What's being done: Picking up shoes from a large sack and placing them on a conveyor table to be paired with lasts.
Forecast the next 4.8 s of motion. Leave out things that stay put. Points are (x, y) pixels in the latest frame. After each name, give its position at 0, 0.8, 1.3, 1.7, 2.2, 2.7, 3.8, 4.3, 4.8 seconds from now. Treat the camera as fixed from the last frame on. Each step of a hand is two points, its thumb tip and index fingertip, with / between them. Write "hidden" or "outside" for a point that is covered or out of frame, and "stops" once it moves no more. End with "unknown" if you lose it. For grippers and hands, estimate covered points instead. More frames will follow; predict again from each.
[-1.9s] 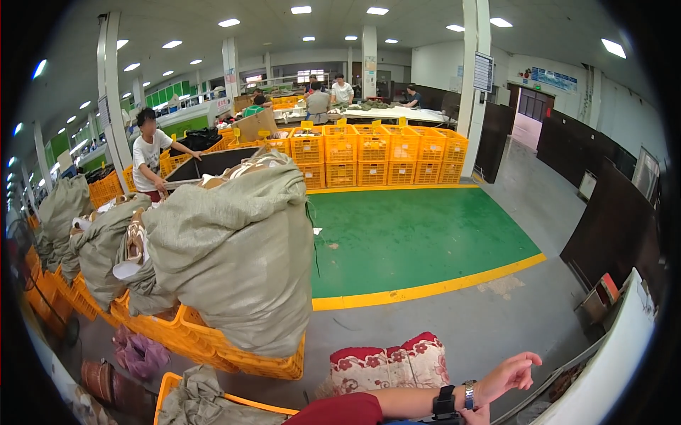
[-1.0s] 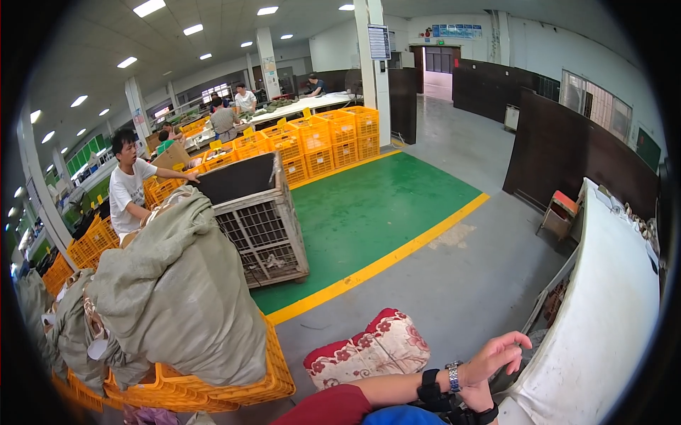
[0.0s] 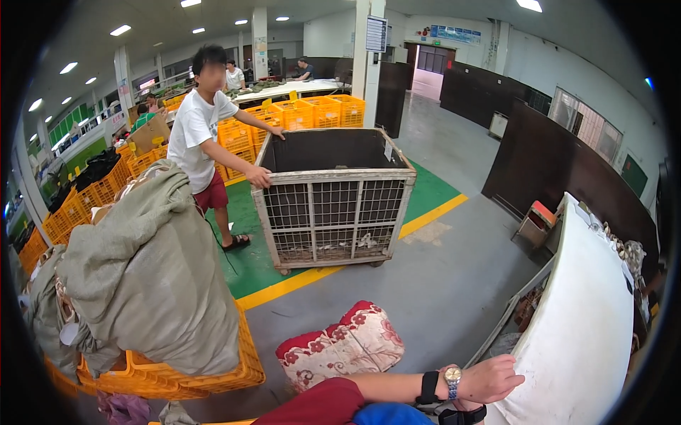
left hand: (510, 387)/(515, 382) (482, 397)/(494, 393) outside outside outside outside (92, 265)/(82, 234) (156, 354)/(141, 345) (101, 317)/(97, 302)
right hand: (434, 370)/(438, 356) (496, 416)/(495, 409) outside (273, 388)/(262, 388) (131, 251)/(120, 228) (145, 250)/(132, 223) (145, 216)/(143, 208) (168, 256)/(152, 242) (159, 304)/(141, 301)

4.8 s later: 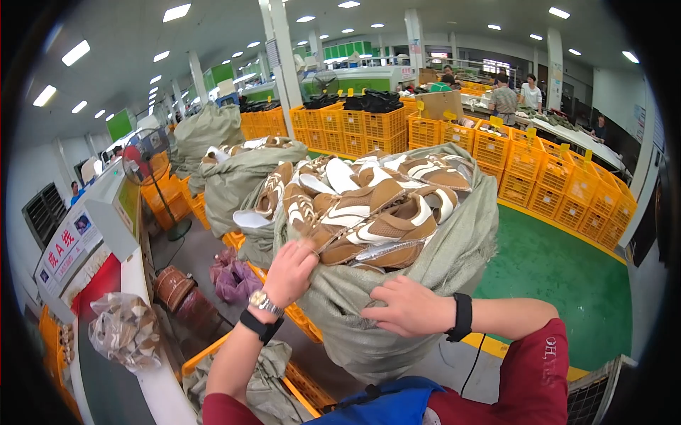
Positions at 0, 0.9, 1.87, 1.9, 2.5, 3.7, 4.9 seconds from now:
large grey-green woven sack of shoes: (383, 266) (393, 256) (388, 253) outside stops
left hand: (302, 271)/(311, 259) (324, 304)/(311, 285) (277, 286)/(273, 274) (275, 280)/(268, 264) (350, 256)/(347, 202) unknown
right hand: (384, 327)/(369, 312) (492, 263)/(489, 261) (500, 238)/(498, 233) (507, 227)/(505, 221) (415, 257)/(383, 223) (170, 419)/(172, 420) outside

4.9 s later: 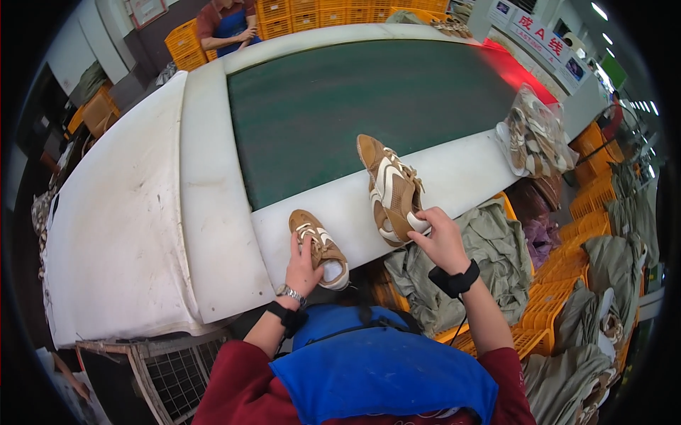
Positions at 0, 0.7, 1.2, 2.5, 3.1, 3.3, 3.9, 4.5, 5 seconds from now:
brown and white sneaker upper: (318, 248) (340, 206) (340, 206) (181, 151) (173, 102) stops
brown and white sneaker upper: (383, 178) (399, 197) (360, 205) (208, 163) (202, 123) stops
brown and white sneaker upper: (398, 210) (396, 208) (394, 206) (328, 226) (351, 218) (353, 215) (366, 210) hidden hidden
left hand: (322, 267)/(310, 237) (371, 217)/(383, 202) (321, 195)/(357, 188) (187, 178)/(195, 183) (304, 197)/(304, 194) (301, 184)/(313, 187) (381, 218)/(382, 209) (542, 369)/(551, 368) (542, 370)/(555, 363)
right hand: (414, 235)/(420, 219) (396, 273)/(404, 258) (408, 241)/(412, 225) (351, 272)/(344, 251) (402, 221)/(384, 222) (410, 221)/(384, 219) (412, 247)/(417, 222) unknown

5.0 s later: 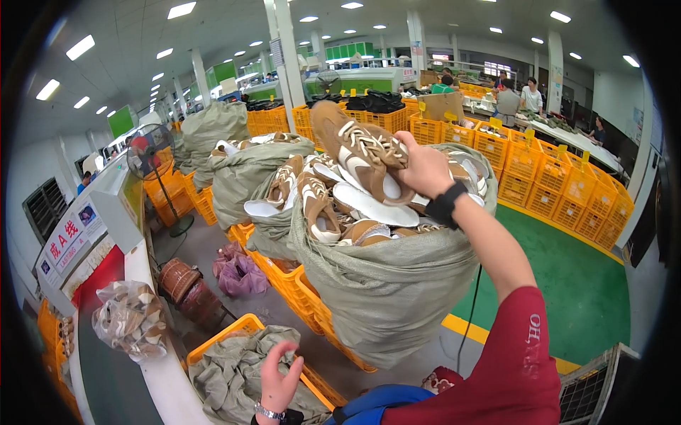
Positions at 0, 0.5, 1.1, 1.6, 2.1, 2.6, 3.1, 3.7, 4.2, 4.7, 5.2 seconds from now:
brown and white sneaker upper: (364, 138) (179, 385) outside hidden hidden hidden hidden hidden hidden hidden hidden
brown and white sneaker upper: (367, 173) (224, 346) outside hidden hidden hidden hidden hidden hidden hidden hidden
brown and white sneaker upper: hidden hidden hidden hidden hidden hidden hidden (379, 185) (377, 57) (171, 419) hidden
brown and white sneaker upper: hidden hidden hidden hidden hidden hidden hidden hidden (375, 181) outside outside
left hand: (305, 362)/(295, 344) (207, 403)/(185, 383) outside unknown
right hand: (402, 171)/(398, 143) (252, 344)/(233, 308) outside outside (252, 392)/(239, 385) (417, 221)/(413, 211) (421, 195)/(400, 161) (409, 196)/(408, 184) (372, 129)/(361, 94) outside/(234, 424) outside

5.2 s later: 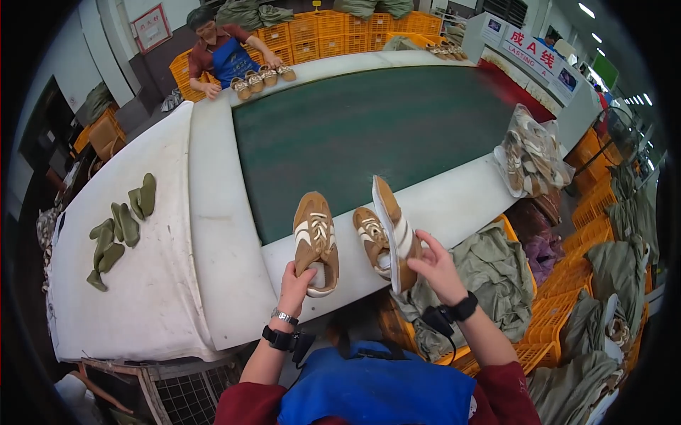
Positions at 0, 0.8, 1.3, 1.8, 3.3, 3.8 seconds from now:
brown and white sneaker upper: (315, 242) (294, 253) (219, 189) (251, 81) stops
brown and white sneaker upper: (395, 234) (331, 255) (241, 206) (267, 76) stops
left hand: (315, 268)/(309, 261) (327, 272)/(308, 257) (219, 194)/(219, 174) (240, 238)/(233, 221) (398, 342)/(418, 332) (470, 350)/(488, 348)
right hand: (412, 263)/(416, 234) (338, 292)/(330, 285) (415, 244)/(413, 240) (393, 259)/(392, 236) unknown

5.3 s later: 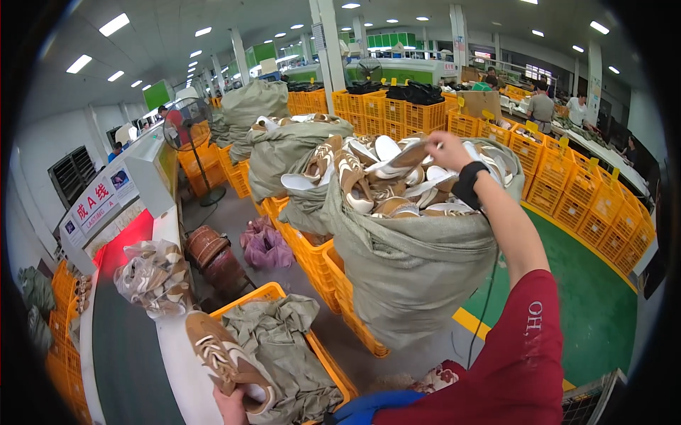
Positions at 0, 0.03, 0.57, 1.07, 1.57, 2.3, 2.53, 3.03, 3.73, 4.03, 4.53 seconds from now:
brown and white sneaker upper: (229, 361) (223, 368) outside outside outside stops
brown and white sneaker upper: (403, 158) (407, 154) (192, 377) outside outside outside outside outside outside outside outside
left hand: (242, 387)/(234, 374) (237, 394)/(231, 382) outside outside outside unknown
right hand: (428, 152)/(429, 150) (430, 141)/(433, 139) (202, 329)/(204, 320) outside outside unknown

